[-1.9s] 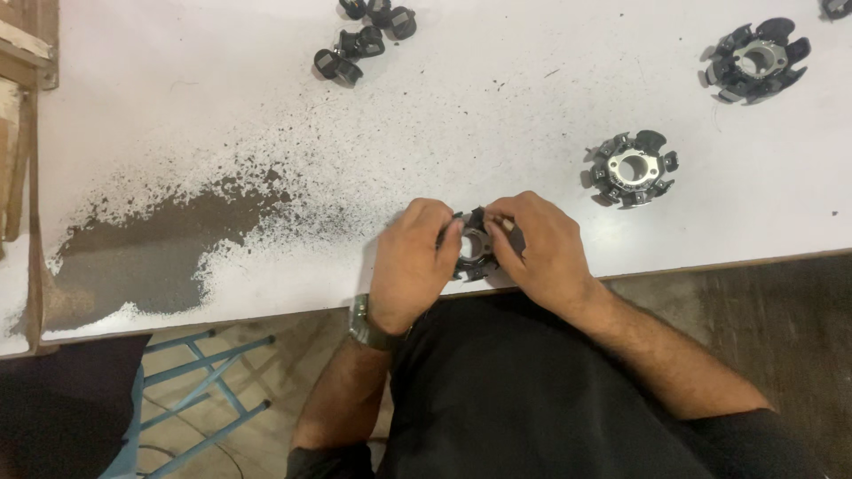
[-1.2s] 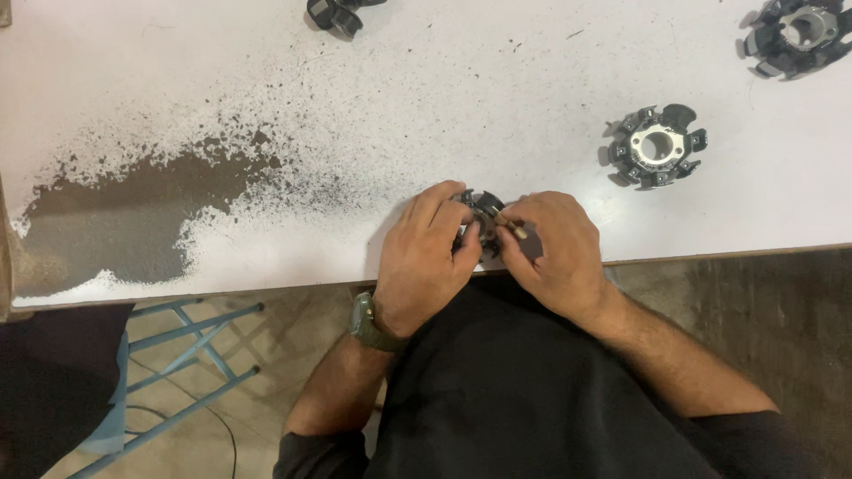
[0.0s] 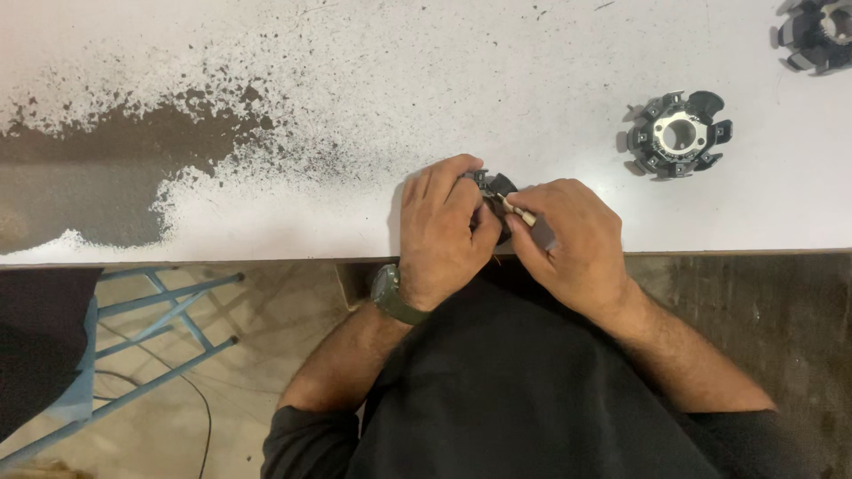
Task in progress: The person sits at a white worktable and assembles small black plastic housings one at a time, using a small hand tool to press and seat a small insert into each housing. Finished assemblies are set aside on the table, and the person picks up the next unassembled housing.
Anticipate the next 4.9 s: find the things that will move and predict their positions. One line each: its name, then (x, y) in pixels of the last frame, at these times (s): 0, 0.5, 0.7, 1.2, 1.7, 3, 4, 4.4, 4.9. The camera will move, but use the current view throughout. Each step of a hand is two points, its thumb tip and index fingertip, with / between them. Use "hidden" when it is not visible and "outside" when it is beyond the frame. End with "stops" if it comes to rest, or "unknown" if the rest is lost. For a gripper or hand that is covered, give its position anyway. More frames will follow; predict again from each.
small blade with taped handle: (519, 212) (512, 216) (532, 208) (524, 201) (503, 209) (793, 166) outside outside outside
black stator core with metal hub: (485, 205) (485, 205) (481, 209) (480, 212) (485, 219) (558, 190) (641, 182) (250, 175) outside
black stator core with metal hub: (679, 134) (679, 134) (679, 134) (679, 134) (679, 134) (679, 134) (668, 182) (274, 178) outside
black stator core with metal hub: (823, 29) (823, 29) (823, 29) (823, 29) (823, 29) (823, 29) (656, 188) (300, 179) outside
left hand: (483, 207)/(476, 201) (484, 209)/(474, 205) (476, 206)/(463, 186) (463, 201)/(465, 188) (472, 201)/(474, 187) (579, 232)/(585, 127) (582, 237)/(642, 159) (295, 238)/(275, 176) (641, 255)/(702, 138)
right hand: (512, 215)/(515, 198) (512, 218)/(507, 199) (518, 208)/(522, 191) (511, 202)/(514, 183) (503, 219)/(503, 203) (777, 171)/(803, 166) outside outside outside

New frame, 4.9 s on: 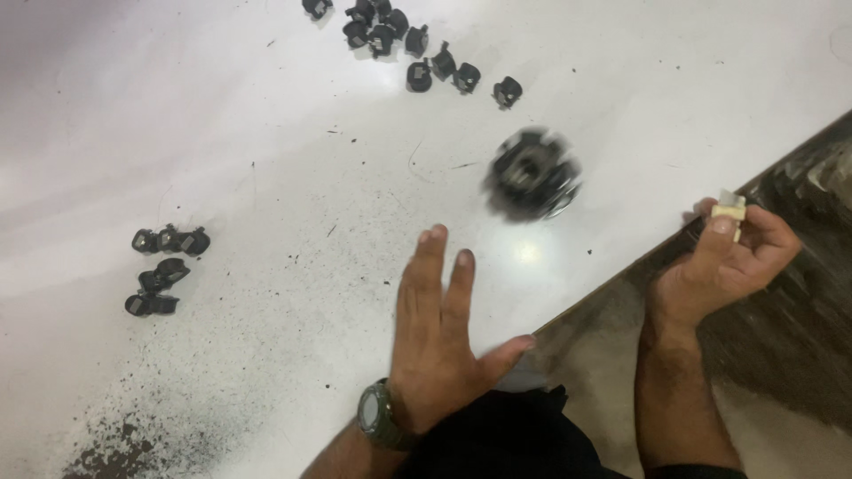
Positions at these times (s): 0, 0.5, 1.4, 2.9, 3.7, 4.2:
small blade with taped handle: (728, 212) (642, 214) (515, 218) (411, 354) (436, 383) (436, 404)
bunch of small black housings: (165, 269) (165, 269) (342, 308) (292, 360) stops
left hand: (509, 349)/(448, 271) (298, 423)/(261, 409) (396, 312)/(374, 277) (391, 413)/(368, 389) (403, 411)/(389, 404) (399, 411)/(391, 407)
right hand: (729, 220)/(746, 217) (675, 220)/(666, 208) (528, 225)/(526, 217) (427, 398)/(407, 370) (442, 397)/(423, 393) (433, 403)/(423, 400)

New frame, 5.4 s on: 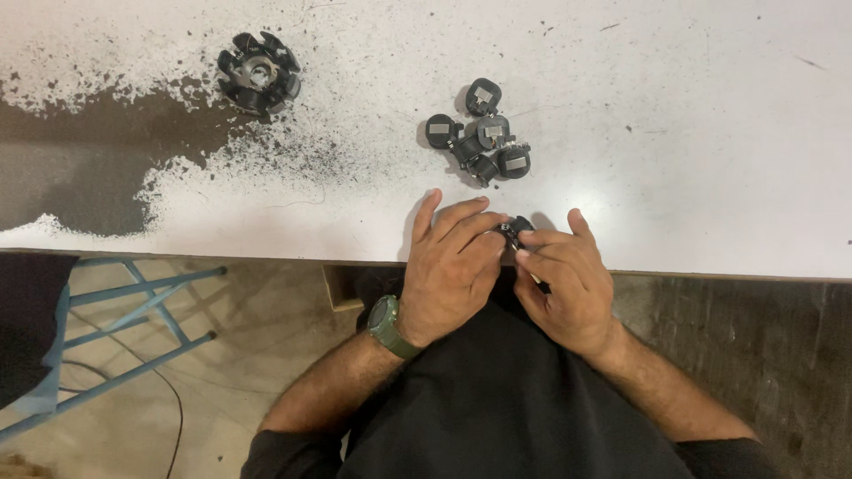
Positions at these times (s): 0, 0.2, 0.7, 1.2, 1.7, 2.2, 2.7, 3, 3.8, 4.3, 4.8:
small blade with taped handle: (523, 255) (522, 247) (533, 210) (524, 222) (531, 223) (530, 227) (539, 222) (536, 272) (695, 156) (507, 145) (559, 216)
small black plastic housing: (516, 233) (516, 230) (508, 232) (507, 245) (510, 241) (510, 243) (514, 244) (521, 247) (727, 54) hidden hidden
small black plastic housing: (482, 169) (482, 169) (482, 169) (482, 169) (482, 169) (482, 169) (482, 169) (482, 169) (482, 169) (492, 176) (525, 238)
left hand: (494, 253)/(498, 245) (493, 252)/(493, 238) (483, 239)/(482, 225) (490, 242)/(490, 229) (483, 253)/(482, 241) (487, 263)/(492, 246) (488, 249)/(482, 240) (500, 256)/(491, 251) (491, 213)/(449, 195) (469, 214)/(478, 182) (502, 258)/(512, 236)
right hand: (522, 258)/(525, 259) (524, 261)/(517, 252) (509, 252)/(520, 218) (505, 263)/(518, 235) (508, 263)/(523, 238) (505, 262)/(522, 238) (517, 265)/(530, 235) (527, 271)/(535, 260) (671, 162)/(680, 155) (486, 197)/(492, 157) (527, 257)/(540, 228)

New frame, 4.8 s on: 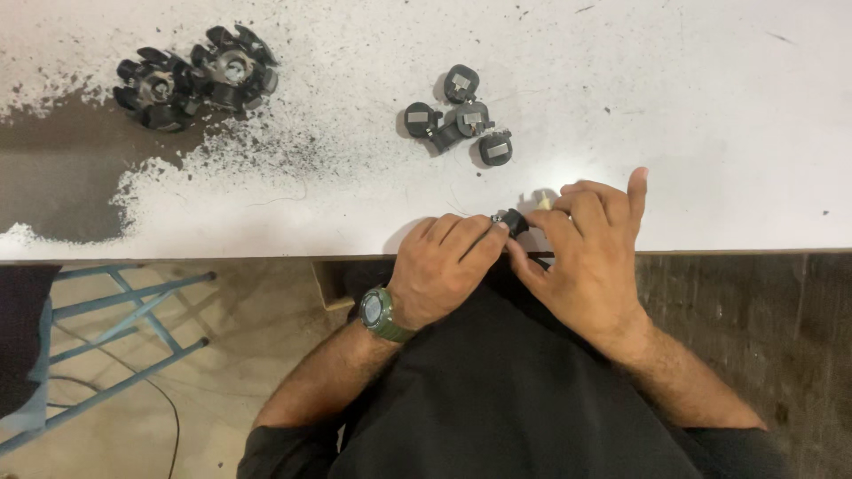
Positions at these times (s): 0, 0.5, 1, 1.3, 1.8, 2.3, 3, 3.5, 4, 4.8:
small blade with taped handle: (545, 201) (529, 257) (524, 259) (524, 259) (513, 247) (540, 188) (518, 198) (520, 201) (537, 195) (524, 249)
left hand: (490, 245)/(499, 223) (489, 247)/(490, 231) (490, 245)/(495, 234) (487, 237)/(487, 227) (487, 241)/(489, 228) (490, 232)/(485, 193) (480, 237)/(485, 225) (486, 238)/(491, 225) (486, 234)/(478, 226) (498, 246)/(491, 237)
right hand: (515, 243)/(527, 214) (520, 255)/(526, 247) (515, 255)/(520, 247) (517, 255)/(522, 247) (513, 251)/(517, 252) (518, 242)/(526, 207) (496, 243)/(510, 213) (498, 245)/(512, 214) (508, 249)/(527, 217) (520, 253)/(527, 251)

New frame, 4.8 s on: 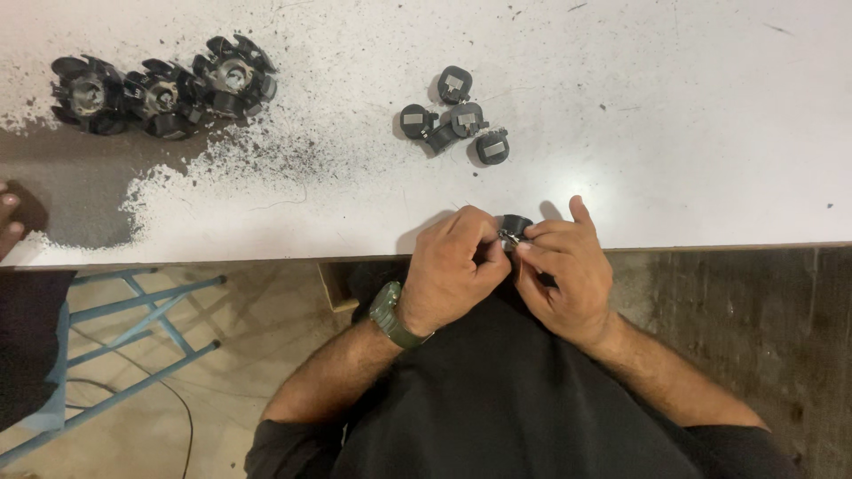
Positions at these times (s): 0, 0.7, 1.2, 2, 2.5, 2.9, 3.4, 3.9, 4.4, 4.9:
small blade with taped handle: (524, 247) (575, 186) (523, 195) (530, 199) (536, 241) (528, 250) (523, 252) stops
small black plastic housing: (514, 232) outside stops
small black plastic housing: (493, 148) (483, 204) (503, 224) stops
left hand: (498, 245)/(491, 236) (476, 219)/(487, 184) (487, 251)/(498, 203) (481, 257)/(475, 246) (497, 250)/(491, 237) (486, 233)/(487, 230) (484, 242)/(488, 234) (487, 236)/(488, 234) (478, 241)/(482, 236) (487, 235)/(489, 231)
right hand: (521, 252)/(527, 250) (575, 222)/(563, 203) (504, 241)/(517, 212) (499, 240)/(524, 212) (534, 249)/(544, 243) (517, 249)/(524, 239) (512, 251)/(519, 242) stops

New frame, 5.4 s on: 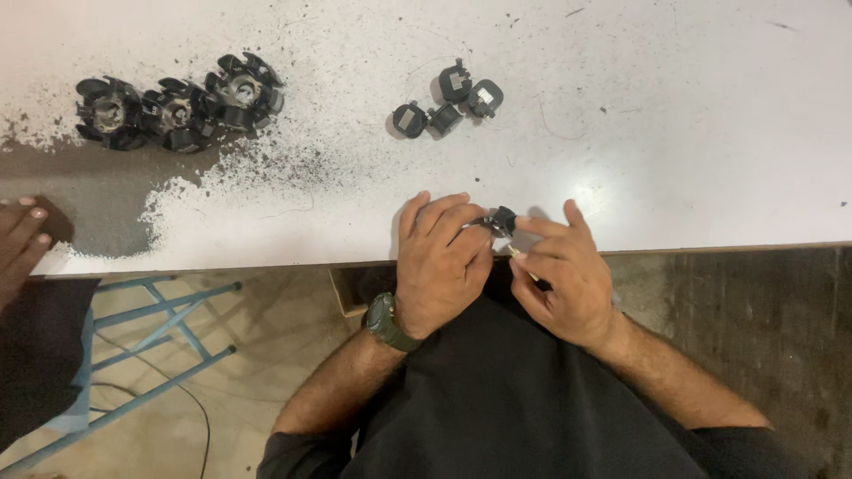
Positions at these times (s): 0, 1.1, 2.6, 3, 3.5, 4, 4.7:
small blade with taped handle: (516, 253) (538, 193) (521, 203) (554, 219) (538, 255) (659, 166) (525, 197)
small black plastic housing: (501, 221) (502, 217) (505, 229) (515, 229) (521, 234) (647, 112) (647, 112)
small black plastic housing: (409, 121) (409, 121) (409, 121) (409, 121) (409, 121) (409, 121) (479, 224)
left hand: (485, 240)/(485, 238) (482, 235)/(479, 195) (486, 234)/(484, 224) (493, 239)/(483, 233) (504, 247)/(494, 244) (423, 161)/(396, 111) (499, 233)/(469, 206)
right hand: (514, 259)/(523, 258) (540, 227)/(530, 205) (500, 244)/(511, 214) (530, 247)/(547, 231) (530, 255)/(536, 251) (647, 182)/(653, 179) (509, 252)/(513, 209)

